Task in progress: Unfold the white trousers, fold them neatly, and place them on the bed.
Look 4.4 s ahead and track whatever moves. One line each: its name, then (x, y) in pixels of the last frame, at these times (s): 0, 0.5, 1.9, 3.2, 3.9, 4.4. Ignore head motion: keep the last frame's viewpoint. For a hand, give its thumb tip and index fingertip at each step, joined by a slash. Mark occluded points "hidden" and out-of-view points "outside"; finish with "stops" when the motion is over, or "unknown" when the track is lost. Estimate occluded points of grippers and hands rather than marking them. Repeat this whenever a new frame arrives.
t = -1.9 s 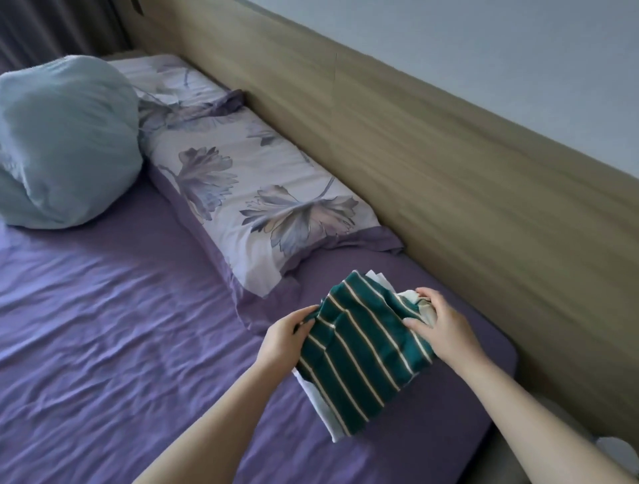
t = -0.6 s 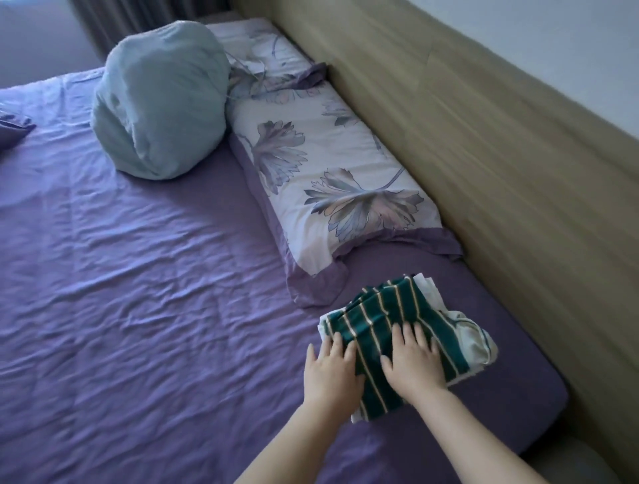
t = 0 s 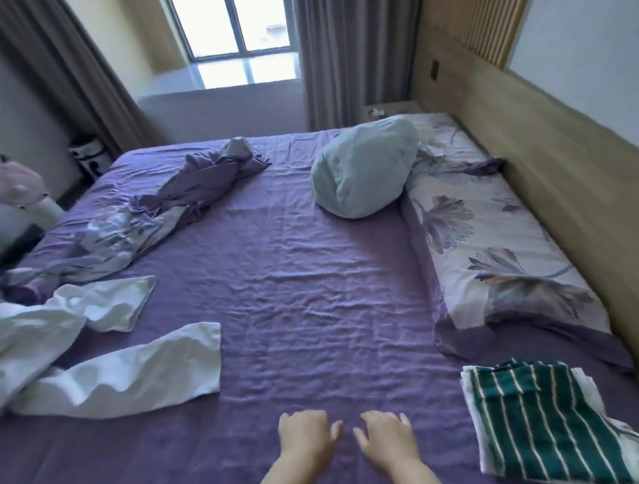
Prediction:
white trousers: (75, 354) (75, 354) (51, 347) (26, 336) (41, 304) (148, 273)
left hand: (340, 420)/(320, 421) (136, 444)/(126, 453) outside outside outside outside
right hand: (353, 424)/(358, 411) (169, 434)/(189, 425) outside outside outside outside

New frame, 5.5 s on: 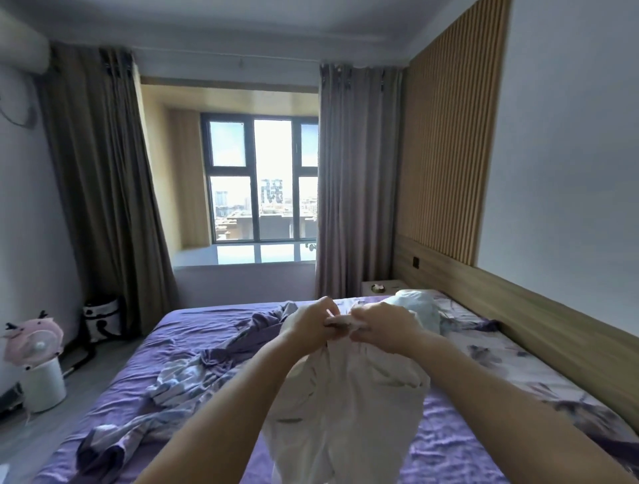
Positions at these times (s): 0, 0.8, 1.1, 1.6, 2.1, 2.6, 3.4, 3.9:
white trousers: (347, 409) (347, 408) (396, 406) (541, 459) outside outside outside outside
left hand: (345, 329)/(335, 315) (284, 317)/(294, 294) (312, 299)/(329, 282) (420, 214)/(429, 201) (497, 294)/(520, 260) (432, 438)/(428, 412) (354, 410)/(355, 408) (341, 441)/(339, 442)
right hand: (350, 332)/(354, 318) (369, 303)/(388, 289) (424, 287)/(435, 261) (596, 260)/(604, 216) outside (550, 450)/(530, 394) (419, 444)/(412, 409) (393, 454)/(394, 437)

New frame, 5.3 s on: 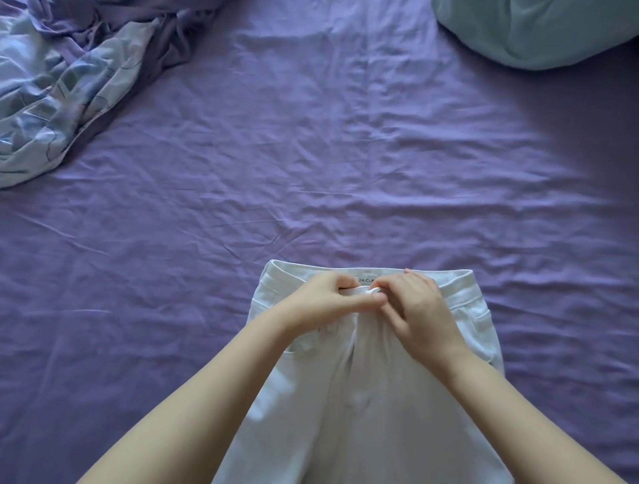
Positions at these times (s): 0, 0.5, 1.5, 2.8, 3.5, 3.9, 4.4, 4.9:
white trousers: (364, 389) (362, 392) (366, 396) (359, 383) (356, 379) (367, 360) (358, 368) (358, 365)
left hand: (385, 297)/(353, 306) (378, 291)/(371, 305) (308, 331)/(285, 312) (258, 308)/(247, 319) (251, 308)/(254, 323) (233, 289)/(233, 303) (232, 294)/(222, 281) (278, 360)/(271, 335)
right hand: (378, 294)/(374, 288) (378, 301)/(373, 279) (337, 326)/(336, 321) (294, 312)/(309, 304) (290, 375)/(273, 327) (276, 369)/(270, 325) (268, 345)/(267, 303) (300, 340)/(287, 329)

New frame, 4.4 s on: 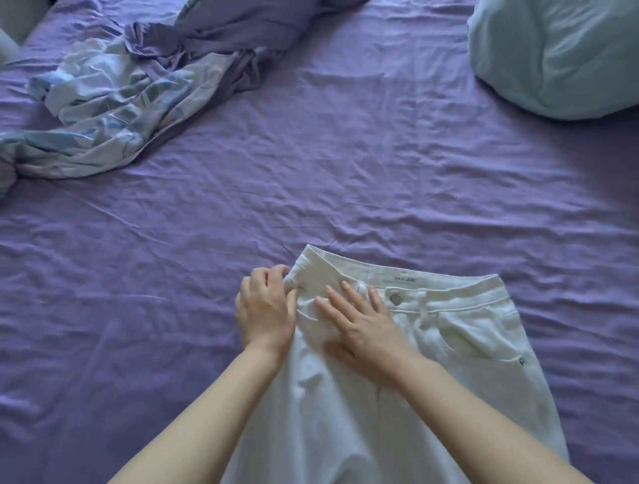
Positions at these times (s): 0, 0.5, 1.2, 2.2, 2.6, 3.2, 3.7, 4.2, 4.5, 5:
white trousers: (384, 394) (383, 392) (386, 391) (364, 408) stops
left hand: (293, 289)/(284, 276) (334, 359)/(326, 334) (322, 317)/(309, 318) (427, 368)/(432, 334) (461, 346)/(465, 313) (462, 367)/(452, 322) (425, 428)/(420, 381) outside outside outside
right hand: (327, 341)/(323, 302) (362, 336)/(341, 329) (343, 319)/(340, 314) (448, 369)/(458, 347) (449, 372)/(454, 357) (456, 383)/(478, 347) (480, 452)/(488, 411) outside outside outside

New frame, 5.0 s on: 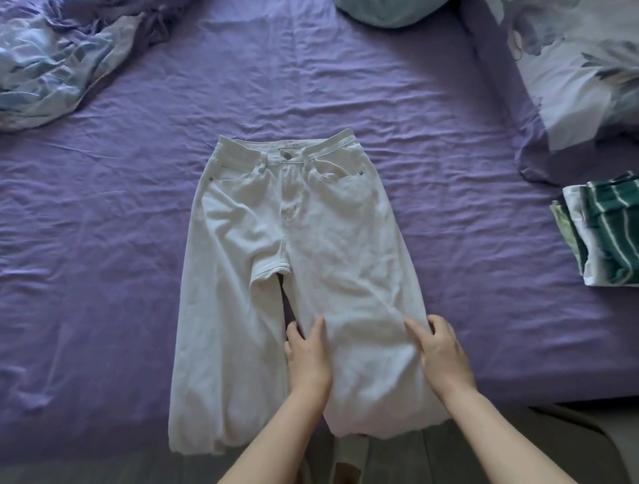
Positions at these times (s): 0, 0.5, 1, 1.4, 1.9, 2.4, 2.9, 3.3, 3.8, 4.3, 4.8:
white trousers: (305, 279) (302, 276) (326, 274) (332, 273) (332, 261) (330, 254) (334, 253) (337, 259) (335, 264) (344, 282) (339, 284)
left hand: (312, 350)/(320, 312) (322, 371)/(328, 333) (188, 353)/(190, 323) (143, 356)/(168, 316) (139, 387)/(133, 384) (99, 428)/(81, 432) (104, 434)/(95, 416) (123, 425)/(148, 362) (197, 390)/(218, 329) (365, 340)/(373, 298) (335, 214)/(355, 208)
right hand: (416, 337)/(410, 315) (425, 363)/(411, 326) (278, 388)/(291, 370) (274, 357)/(273, 315) (226, 393)/(238, 361) (204, 430)/(220, 385) (168, 388)/(179, 369) (151, 321)/(157, 291) (208, 303)/(185, 277) (397, 296)/(378, 264) (416, 329)/(393, 309)

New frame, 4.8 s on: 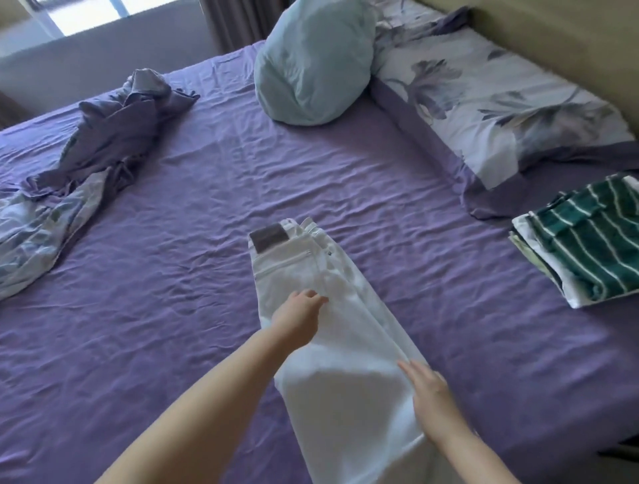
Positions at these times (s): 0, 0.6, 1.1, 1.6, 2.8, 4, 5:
white trousers: (344, 359) (336, 344) (340, 334) (334, 329) (184, 68) outside (74, 456)
left hand: (309, 307)/(329, 293) (315, 256)/(329, 253) (338, 244)/(353, 245) (301, 246)/(276, 249) unknown
right hand: (425, 405)/(398, 386) (371, 326)/(355, 297) (379, 304)/(371, 289) (369, 324)/(380, 313) outside outside/(10, 86) (83, 393)/(83, 386)

